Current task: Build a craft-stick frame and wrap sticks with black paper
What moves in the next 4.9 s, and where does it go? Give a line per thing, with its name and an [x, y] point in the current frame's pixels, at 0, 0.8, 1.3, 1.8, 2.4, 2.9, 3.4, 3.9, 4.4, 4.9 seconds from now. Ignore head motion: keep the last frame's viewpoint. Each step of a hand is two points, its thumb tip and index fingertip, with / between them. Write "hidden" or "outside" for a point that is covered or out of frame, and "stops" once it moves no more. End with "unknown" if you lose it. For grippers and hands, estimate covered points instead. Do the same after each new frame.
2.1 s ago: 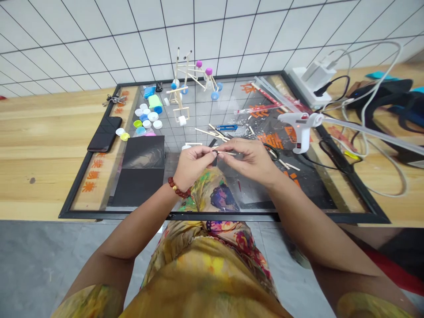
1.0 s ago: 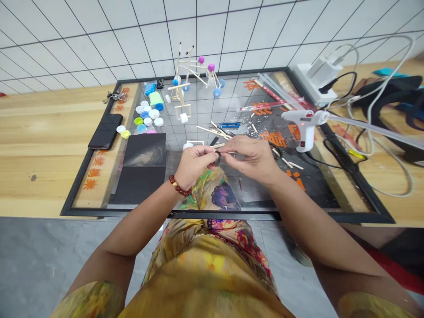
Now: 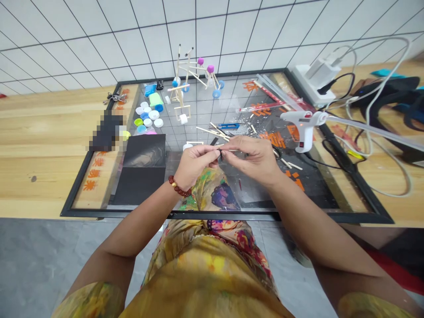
short wooden stick: [227, 149] [227, 150] [224, 149] [225, 145] [224, 145] [224, 144] [232, 145] [235, 149] [227, 154] [226, 168]
small black paper strip: [219, 155] [218, 153] [217, 152] [216, 147] [215, 145] [215, 146] [195, 129] [225, 173] hidden hidden
left hand: [222, 154]/[221, 153] [225, 154]/[220, 152] [224, 153]/[219, 154] [219, 153]/[219, 146] [219, 150]/[217, 146] [221, 153]/[217, 142] [200, 130]/[195, 128] [228, 172]/[232, 176] [227, 162]/[226, 166] [232, 165]/[226, 166]
right hand: [224, 153]/[217, 154] [222, 152]/[219, 154] [223, 151]/[218, 153] [225, 149]/[221, 148] [227, 146]/[223, 146] [226, 147]/[223, 148] [228, 141]/[231, 144] [231, 142]/[231, 137] [223, 151]/[225, 145] [221, 166]/[227, 163]

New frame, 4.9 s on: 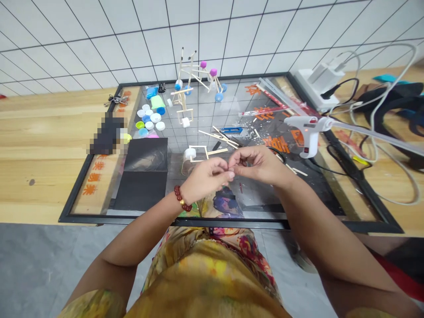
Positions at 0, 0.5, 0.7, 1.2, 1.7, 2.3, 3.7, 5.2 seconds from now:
short wooden stick: [229, 173] [225, 192] [225, 192] [225, 192] [225, 192] [225, 192] [224, 194] [208, 146]
left hand: [236, 171]/[230, 172] [205, 169]/[205, 133] [206, 165]/[204, 134] [206, 163]/[209, 132] [207, 163]/[210, 132] [207, 163]/[208, 132] [197, 141]/[202, 133] [209, 138]/[215, 137]
right hand: [226, 173]/[231, 169] [224, 157]/[223, 155] [225, 152]/[222, 148] [221, 158]/[218, 146] [219, 154]/[217, 153] [223, 154]/[220, 144] [224, 191]/[217, 199] [287, 156]/[292, 159]

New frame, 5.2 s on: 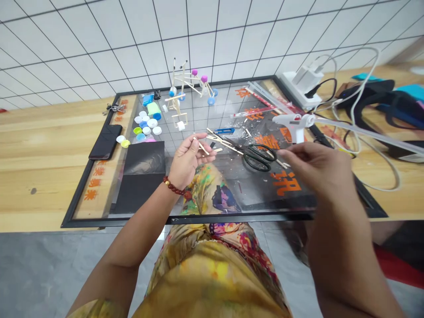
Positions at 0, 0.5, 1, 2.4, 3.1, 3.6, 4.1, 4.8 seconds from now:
short wooden stick: [202, 147] [208, 147] [211, 148] [213, 150] [211, 152] [211, 147] [212, 148] [211, 151]
white hot glue gun: [295, 125] [295, 124] [293, 128] hidden [255, 154] [261, 154] [259, 152] [256, 154]
left hand: [202, 138]/[207, 137] [212, 148]/[215, 143] [212, 147]/[217, 149] [218, 150]/[217, 152] [218, 153]/[207, 138] [215, 149]/[204, 135] stops
right hand: [276, 151]/[281, 154] [281, 134]/[292, 135] [277, 135]/[265, 138] unknown

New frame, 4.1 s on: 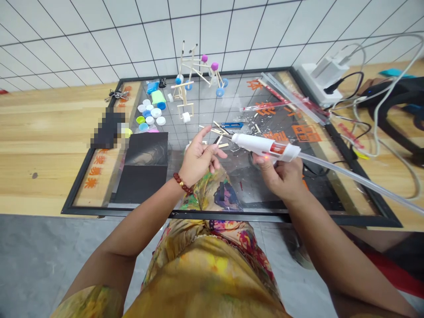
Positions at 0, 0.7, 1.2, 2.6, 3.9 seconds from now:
white hot glue gun: [270, 149] [266, 151] [266, 152] [269, 152] [262, 156]
left hand: [219, 143]/[209, 127] [222, 142]/[210, 126] [223, 144]/[213, 126] [227, 147]/[202, 121] [222, 140]/[204, 124]

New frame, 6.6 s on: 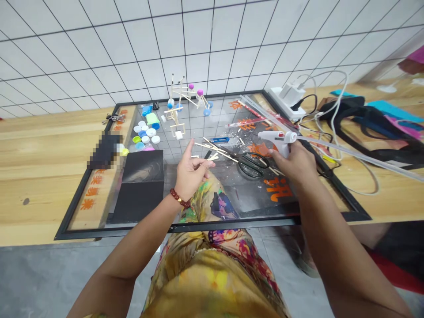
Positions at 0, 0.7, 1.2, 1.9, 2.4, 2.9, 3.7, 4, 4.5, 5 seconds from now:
short wooden stick: [211, 159] [210, 157] [245, 134] [236, 139] [219, 150] [220, 149] [210, 163] [210, 163] [213, 156] [210, 159]
small black paper strip: [215, 198] [215, 198] hidden hidden [205, 164] [204, 165] [198, 157] [201, 157] [201, 159] [205, 165]
left hand: [214, 160]/[189, 140] [211, 157]/[192, 140] [219, 191]/[216, 184] [216, 187]/[218, 190] [210, 162]/[199, 148] [208, 157]/[191, 143] [205, 156]/[179, 131] [206, 157]/[183, 132] [206, 156]/[181, 134] [208, 160]/[188, 136]

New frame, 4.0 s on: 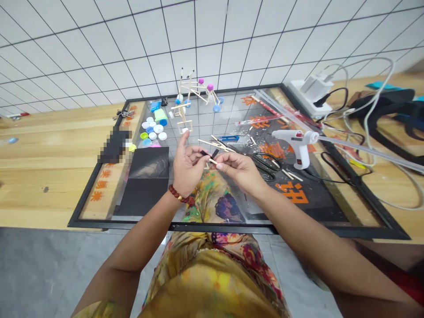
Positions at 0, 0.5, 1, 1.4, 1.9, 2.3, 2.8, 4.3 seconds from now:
small black paper strip: [205, 155] [206, 158] [210, 164] stops
left hand: [212, 156]/[189, 129] [211, 155]/[187, 131] [214, 159]/[194, 133] [213, 160]/[195, 133] [215, 161]/[196, 134] [214, 161]/[197, 134] [215, 162]/[197, 132] [220, 161]/[197, 131]
right hand: [214, 166]/[216, 165] [224, 157]/[224, 158] stops

